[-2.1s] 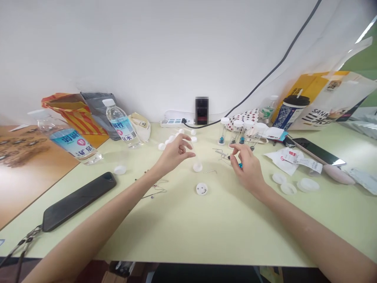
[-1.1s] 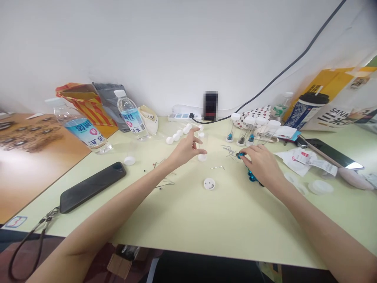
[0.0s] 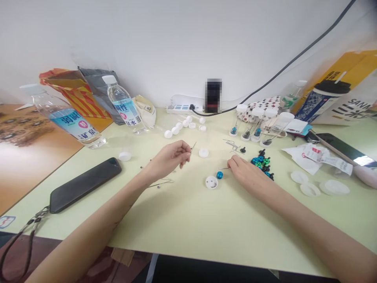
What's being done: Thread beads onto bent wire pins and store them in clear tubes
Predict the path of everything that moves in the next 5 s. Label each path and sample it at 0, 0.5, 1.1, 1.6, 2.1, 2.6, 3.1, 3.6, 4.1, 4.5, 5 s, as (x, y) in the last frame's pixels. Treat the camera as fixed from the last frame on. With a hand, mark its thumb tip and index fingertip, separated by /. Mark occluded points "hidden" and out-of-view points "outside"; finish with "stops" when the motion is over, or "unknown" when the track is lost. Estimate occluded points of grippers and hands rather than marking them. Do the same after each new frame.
bent wire pin: (193, 147) (219, 160) (222, 164) stops
small silver hex key: (226, 168) (227, 167) (227, 169) (234, 157) (216, 181) (213, 186) (213, 187) (213, 186) (213, 183) (217, 180) (235, 170)
left hand: (189, 155)/(189, 157) (223, 165)/(222, 165) (223, 169)/(224, 171) (216, 194)/(212, 176) (213, 189)/(213, 184) (214, 192)/(213, 184) (213, 192)/(213, 184) (213, 191)/(212, 183) (213, 188)/(210, 181) (217, 193)/(213, 183) (213, 173)/(220, 170)
right hand: (239, 170)/(233, 172) (233, 172)/(234, 175) (234, 172)/(234, 175) (240, 160)/(235, 160) (225, 182)/(223, 183) (220, 188)/(218, 189) (219, 190)/(216, 192) (221, 189)/(217, 191) (220, 185)/(220, 188) (224, 182)/(224, 184) (239, 176)/(237, 176)

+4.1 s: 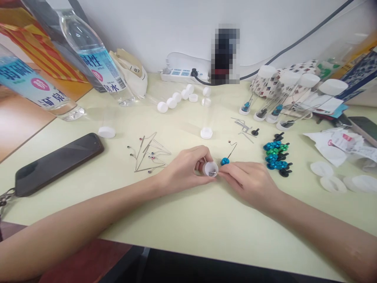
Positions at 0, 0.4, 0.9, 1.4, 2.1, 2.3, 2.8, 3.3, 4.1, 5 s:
blue metallic bead: (224, 161) (224, 161) (224, 161) (223, 158) (213, 156) (213, 157) (213, 157) (212, 159) (205, 149) (207, 154)
bent wire pin: (232, 149) (232, 149) (232, 149) (223, 144) (217, 136) (216, 138) (217, 140) (217, 147) (206, 139) (205, 142)
small silver hex key: (216, 173) (223, 170) (250, 159) (233, 158) (224, 156) (224, 158) (223, 160) (222, 163) (220, 153) (225, 157)
white cap holding tiny screws: (211, 169) (213, 171) (217, 177) stops
left hand: (215, 178)/(212, 169) (220, 183)/(215, 170) (216, 158)/(225, 156) (221, 162)/(228, 161) (218, 162)/(213, 158) (219, 163)/(212, 160) (219, 165)/(212, 160) (220, 166)/(213, 165) (214, 153)/(214, 154) (219, 159)/(216, 158)
right hand: (224, 174)/(224, 177) (230, 172)/(230, 174) (253, 166)/(249, 166) (243, 163)/(238, 166) (235, 161)/(229, 161) (234, 163)/(229, 163) (234, 163)/(229, 165) (232, 166)/(225, 168) (232, 163)/(227, 159) (235, 160)/(231, 157)

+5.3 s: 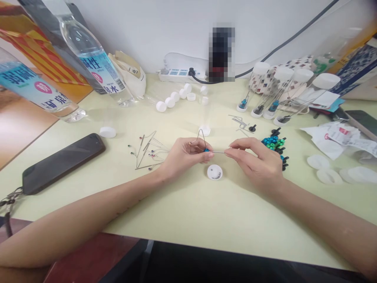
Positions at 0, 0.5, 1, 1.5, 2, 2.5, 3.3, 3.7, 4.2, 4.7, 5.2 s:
bent wire pin: (202, 135) (204, 139) (200, 132) (207, 144) (202, 135) (205, 141) (202, 137) (204, 142) (202, 136) (203, 140) (199, 133)
right hand: (234, 153)/(227, 156) (232, 154)/(227, 157) (227, 158)/(222, 151) (232, 155)/(225, 156) (233, 155)/(225, 157) (232, 157)/(223, 158) (232, 158)/(221, 157) (233, 156)/(224, 154) (233, 155)/(225, 157) (232, 158)/(221, 156) (228, 159)/(221, 153)

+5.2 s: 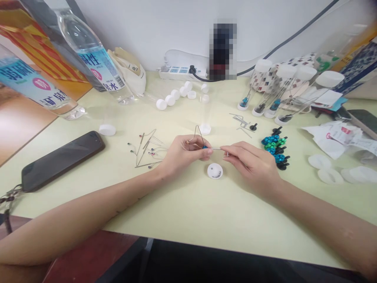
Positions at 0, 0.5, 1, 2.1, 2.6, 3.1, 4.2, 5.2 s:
blue metallic bead: (204, 148) (207, 152) (206, 150) (207, 149) (206, 148) (206, 151) (199, 141) (208, 146)
bent wire pin: (199, 131) (204, 140) (202, 136) (204, 135) (203, 132) (212, 138) (188, 115) (197, 136)
small silver hex key: (219, 149) hidden (219, 153) hidden (229, 175) hidden (234, 161) (236, 152)
black knob with stem: (253, 127) (253, 127) (253, 127) (253, 127) (253, 127) (253, 127) (253, 127) (246, 133)
left hand: (215, 152)/(212, 151) (216, 156)/(215, 155) (216, 156)/(214, 154) (217, 155)/(213, 152) (217, 155)/(213, 152) (213, 159)/(214, 156) (203, 137)/(204, 137) (212, 148)/(212, 143)
right hand: (228, 158)/(222, 152) (234, 155)/(221, 152) (233, 155)/(224, 156) (232, 155)/(219, 155) (231, 154)/(221, 152) (228, 157)/(222, 163) (234, 148)/(232, 151) (250, 133)/(250, 136)

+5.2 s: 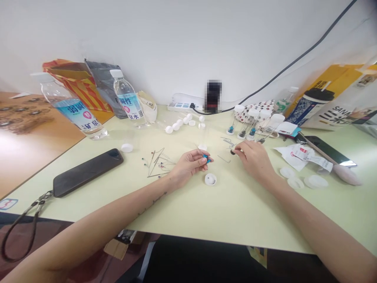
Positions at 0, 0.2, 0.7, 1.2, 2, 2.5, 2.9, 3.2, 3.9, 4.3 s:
bent wire pin: (199, 152) (197, 147) (196, 151) (199, 155) (198, 155) (198, 154) (195, 151) (194, 151) (195, 157) (197, 161)
black knob with stem: (233, 151) (221, 167) (218, 170) (215, 170) (208, 169) (206, 169) (214, 164) (213, 164) (220, 164) (220, 165)
left hand: (209, 160)/(209, 157) (205, 155)/(207, 152) (206, 158)/(207, 155) (209, 161)/(208, 158) (210, 161)/(209, 158) (209, 159)/(207, 156) (210, 160)/(208, 157) (209, 160)/(210, 155) (212, 165)/(212, 160) (214, 167)/(213, 162)
right hand: (236, 150)/(236, 153) (222, 165)/(223, 167) (221, 168)/(220, 171) (222, 166)/(217, 170) (221, 167)/(211, 165) (210, 169)/(208, 171) (216, 166)/(212, 166) (220, 167)/(212, 168) (217, 170)/(218, 164) (217, 171)/(219, 167)

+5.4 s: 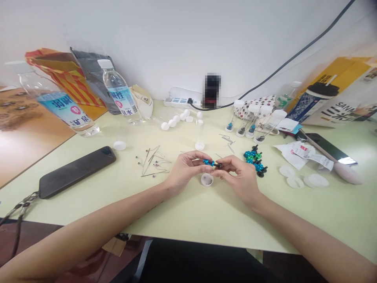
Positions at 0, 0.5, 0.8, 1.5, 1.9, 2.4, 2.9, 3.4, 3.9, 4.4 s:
right hand: (213, 172)/(218, 168) (214, 173)/(222, 169) (215, 172)/(221, 169) (218, 170)/(215, 165) (218, 171)/(220, 161) (221, 168)/(217, 173) (219, 171)/(217, 159) (222, 170)/(214, 165) (218, 172)/(219, 167) (222, 169)/(215, 166)

